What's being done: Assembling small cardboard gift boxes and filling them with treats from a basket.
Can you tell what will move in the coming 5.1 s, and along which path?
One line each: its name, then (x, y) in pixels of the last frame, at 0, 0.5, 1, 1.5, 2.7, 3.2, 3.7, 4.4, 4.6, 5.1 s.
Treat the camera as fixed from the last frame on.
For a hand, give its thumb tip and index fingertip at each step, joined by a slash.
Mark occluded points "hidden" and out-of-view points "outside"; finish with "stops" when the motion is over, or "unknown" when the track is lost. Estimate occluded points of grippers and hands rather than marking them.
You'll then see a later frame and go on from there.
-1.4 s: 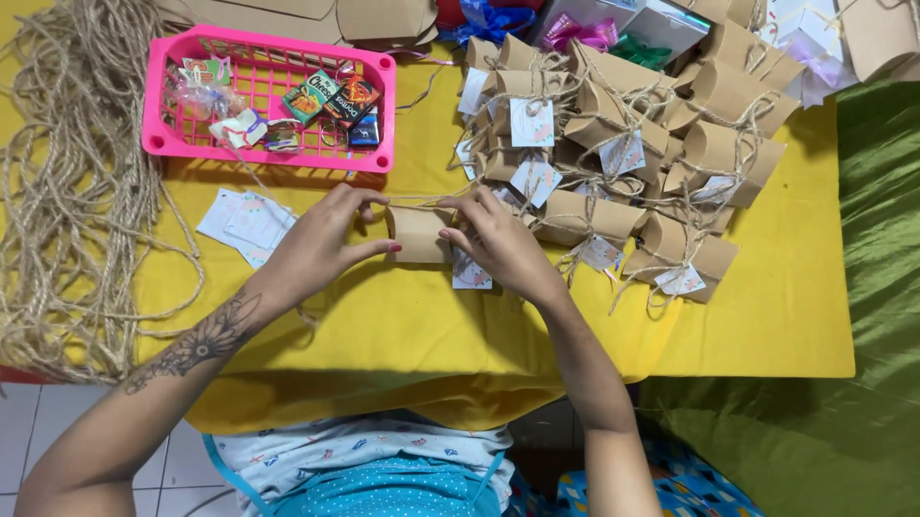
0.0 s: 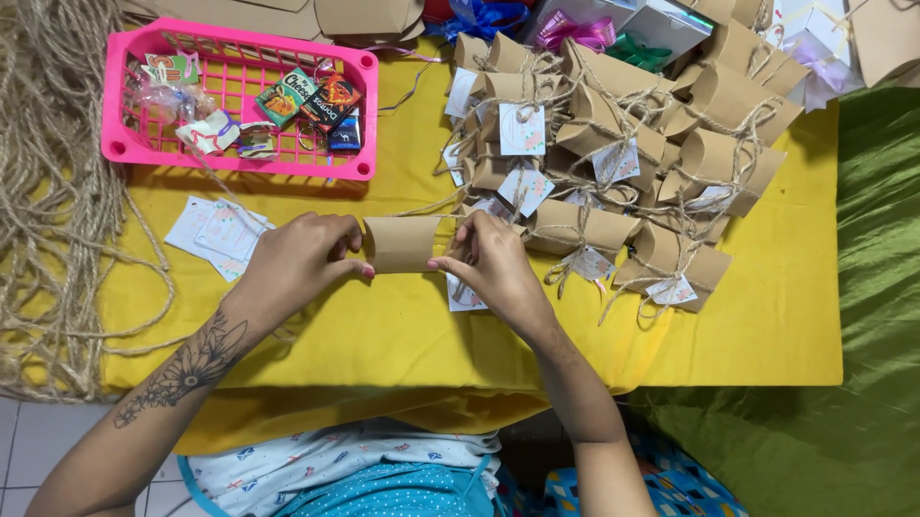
small kraft cardboard pillow box: (401, 244) (413, 229) (420, 216) (411, 211) (406, 218) (408, 225) (423, 235) (448, 207) (445, 205) (443, 218)
length of jute twine: (402, 215) (378, 230) (412, 239) (398, 248) (406, 256) (417, 238) (425, 233) (434, 228) (436, 230) (445, 227)
left hand: (365, 273)/(349, 253) (378, 253)/(360, 251) (376, 232)/(399, 213) (399, 255)/(395, 235) (395, 259)/(400, 246) (396, 261)/(402, 249) (394, 260)/(398, 246) (417, 265)/(416, 224) (418, 261)/(421, 226) (407, 279)/(415, 257)
right hand: (430, 265)/(462, 249) (428, 279)/(458, 284) (429, 244)/(429, 224) (412, 244)/(403, 236) (422, 238)/(424, 229) (436, 238)/(437, 197) (472, 221)/(499, 156) (459, 217)/(506, 166) (459, 212)/(469, 186) (584, 122)/(605, 68)

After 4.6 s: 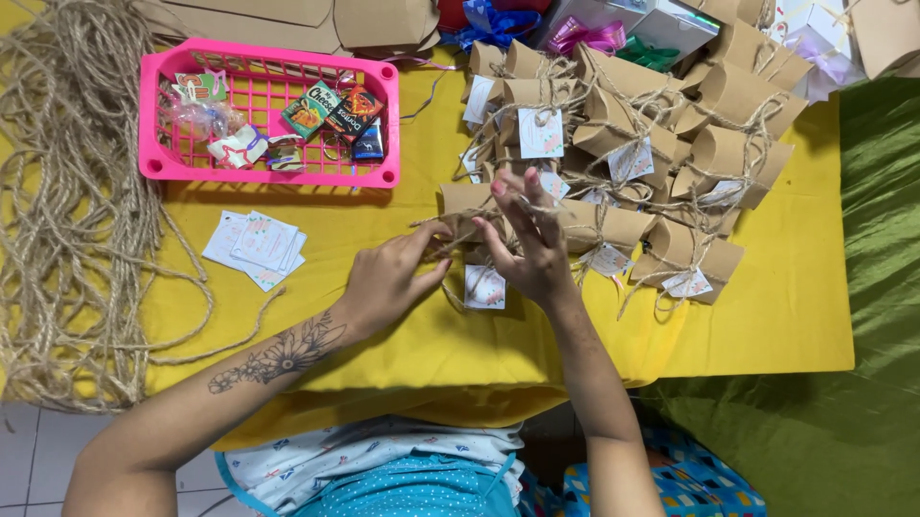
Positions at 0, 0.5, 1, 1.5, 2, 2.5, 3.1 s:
small kraft cardboard pillow box: (469, 208) (469, 221) (471, 225) (448, 221) (437, 238) (438, 232) (444, 225)
length of jute twine: (460, 233) (470, 229) (473, 231) (445, 230) (439, 242) (440, 242) (430, 240)
left hand: (443, 263)/(444, 229) (434, 281)/(441, 260) (440, 274)/(441, 278) (393, 226)/(390, 228) (385, 218)/(380, 224) (398, 245)/(397, 223) (416, 255)/(428, 219)
right hand: (480, 214)/(493, 189) (603, 122)/(625, 70) (500, 203)/(501, 192) (480, 245)/(484, 242) (470, 256)/(472, 256) (464, 313)/(475, 304) (449, 247)/(437, 231)

